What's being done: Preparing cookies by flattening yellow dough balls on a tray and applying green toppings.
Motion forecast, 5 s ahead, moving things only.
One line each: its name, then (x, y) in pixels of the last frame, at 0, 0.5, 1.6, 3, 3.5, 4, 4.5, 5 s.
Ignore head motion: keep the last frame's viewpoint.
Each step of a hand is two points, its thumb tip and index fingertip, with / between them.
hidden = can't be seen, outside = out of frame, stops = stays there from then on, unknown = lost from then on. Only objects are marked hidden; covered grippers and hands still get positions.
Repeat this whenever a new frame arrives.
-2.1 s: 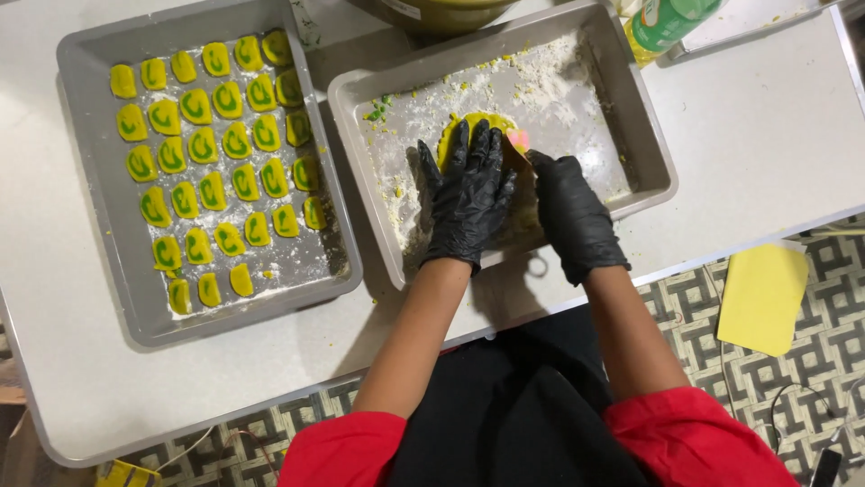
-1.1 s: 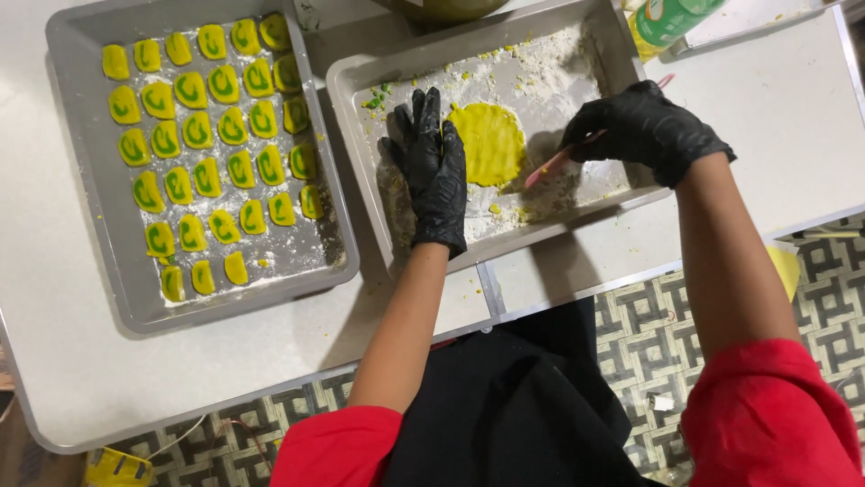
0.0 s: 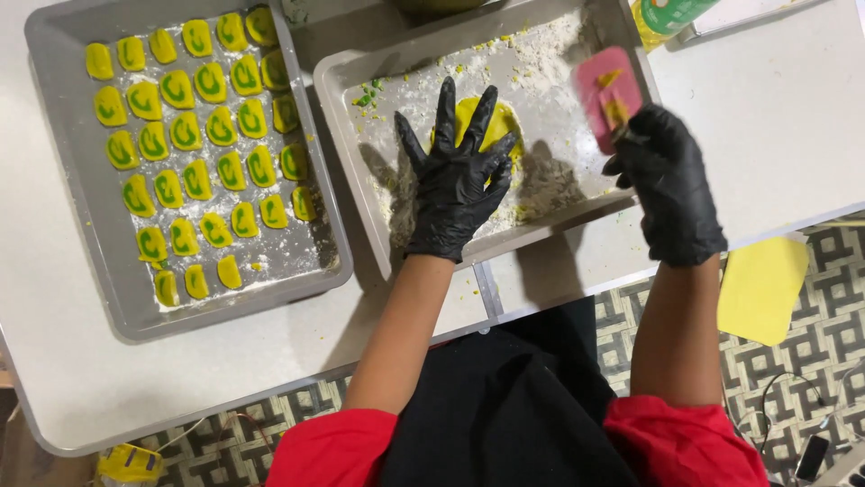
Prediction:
pink spatula: (620, 127) (617, 173) (579, 143) (525, 146) (497, 171) (471, 175) (464, 160) (463, 119)
left hand: (504, 163)/(517, 143) (502, 179)/(524, 139) (491, 153)/(507, 131) (392, 124)/(391, 93) (375, 117)/(377, 95) (395, 111)/(379, 90) (369, 99)/(367, 88) (365, 125)/(357, 93)
right hand: (621, 143)/(621, 116) (622, 198)/(631, 163) (595, 136)/(579, 145) (543, 96)/(557, 126) (486, 161)/(498, 151) (470, 192)/(481, 173) (463, 188)/(473, 160) (478, 121)/(445, 105)

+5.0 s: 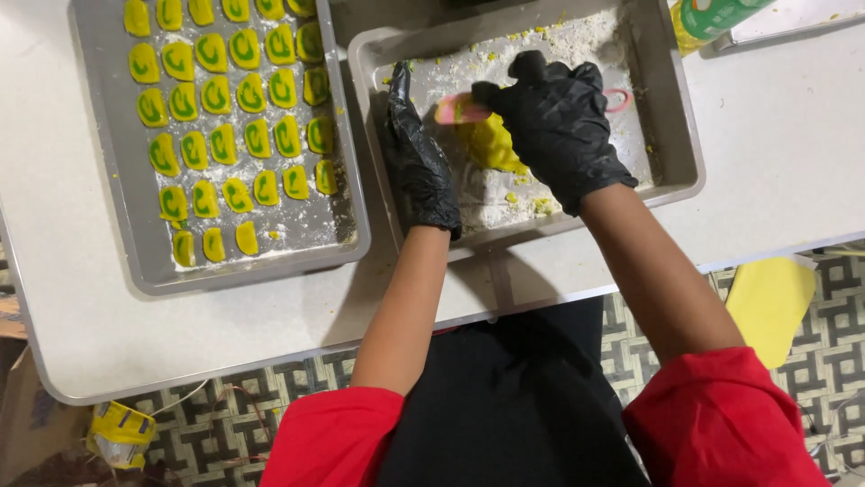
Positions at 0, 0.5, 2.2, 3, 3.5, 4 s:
pink spatula: (493, 107) (488, 83) (596, 132) stops
silver metal tray: (791, 16) (791, 16) (791, 16) outside (853, 71) (825, 77)
left hand: (397, 103)/(392, 70) (392, 107)/(385, 75) (431, 108)/(410, 68) (395, 123)/(403, 87) (424, 107)/(410, 70) (433, 97)/(412, 59)
right hand: (510, 109)/(479, 89) (487, 69)/(483, 45) (827, 84)/(864, 44) (750, 101)/(752, 91) (752, 201)/(772, 187) (796, 11)/outside

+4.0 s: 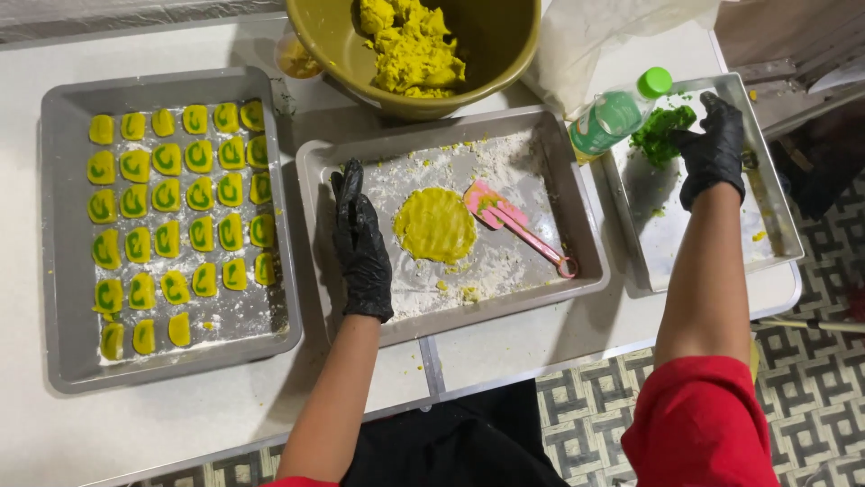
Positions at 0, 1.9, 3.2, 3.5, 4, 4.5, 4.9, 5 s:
small lump of green dough: hidden (417, 226) (374, 247) (379, 245) (380, 245) (371, 243) (429, 201) (432, 202)
left hand: (363, 206)/(345, 175) (372, 183)/(377, 163) (354, 199)/(378, 184) (361, 200)/(391, 177) (357, 194)/(382, 182) (350, 201)/(375, 181) (353, 199)/(382, 177) (352, 200)/(385, 176)
right hand: (671, 135)/(703, 96) (414, 236)/(423, 198) (378, 256)/(368, 228) (388, 234)/(391, 218) (386, 244)/(393, 227) (362, 268)/(363, 237) (428, 201)/(427, 187) (423, 203)/(425, 186)

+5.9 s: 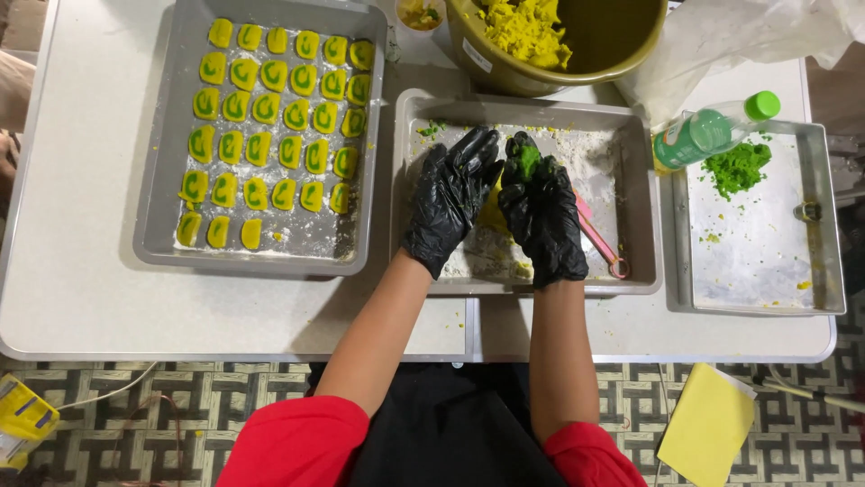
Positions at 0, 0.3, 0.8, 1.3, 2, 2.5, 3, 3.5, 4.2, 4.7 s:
small lump of green dough: (527, 161) (551, 182) (550, 177) (549, 173) (529, 163) (545, 172) (563, 183) (533, 169) (547, 172) (541, 171)
right hand: (546, 158)/(530, 157) (572, 165)/(555, 164) (582, 176)/(568, 203) (572, 157)/(548, 157) (563, 164)/(536, 156) (585, 175)/(569, 187) (581, 170)/(565, 159) (571, 163)/(544, 155) (588, 169)/(561, 155) (593, 178)/(577, 206)

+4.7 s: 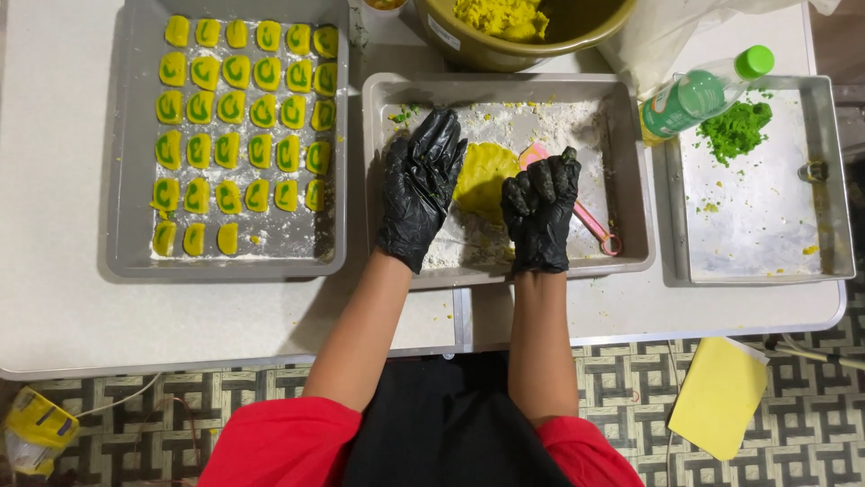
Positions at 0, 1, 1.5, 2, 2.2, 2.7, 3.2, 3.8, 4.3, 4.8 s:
small lump of green dough: (521, 153) (508, 154) (522, 159) (535, 164) (530, 159) (518, 147) (511, 150) (501, 155) (479, 149) (483, 153)
left hand: (398, 138)/(434, 113) (400, 136)/(436, 113) (400, 137)/(437, 112) (401, 136)/(436, 113) (401, 137)/(437, 113) (401, 136)/(437, 113) (398, 140)/(431, 115) (465, 160)/(469, 136) (481, 148)/(473, 126) (488, 155)/(476, 138)
right hand: (573, 157)/(557, 188) (541, 147)/(511, 137) (562, 154)/(544, 187) (553, 147)/(530, 141) (569, 154)/(550, 182) (532, 145)/(522, 130) (563, 158)/(550, 179) (494, 160)/(499, 126) (474, 166)/(507, 126) (467, 160)/(495, 136)

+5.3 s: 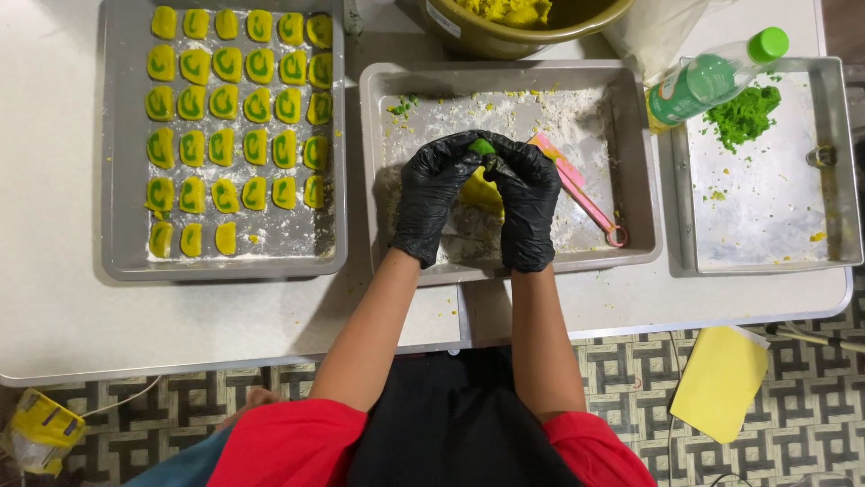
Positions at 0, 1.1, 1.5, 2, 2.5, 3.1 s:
right hand: (477, 156)/(491, 140) (489, 154)/(506, 131) (515, 145)/(520, 121) (481, 164)/(503, 133) (489, 160)/(507, 133) (486, 160)/(512, 127)

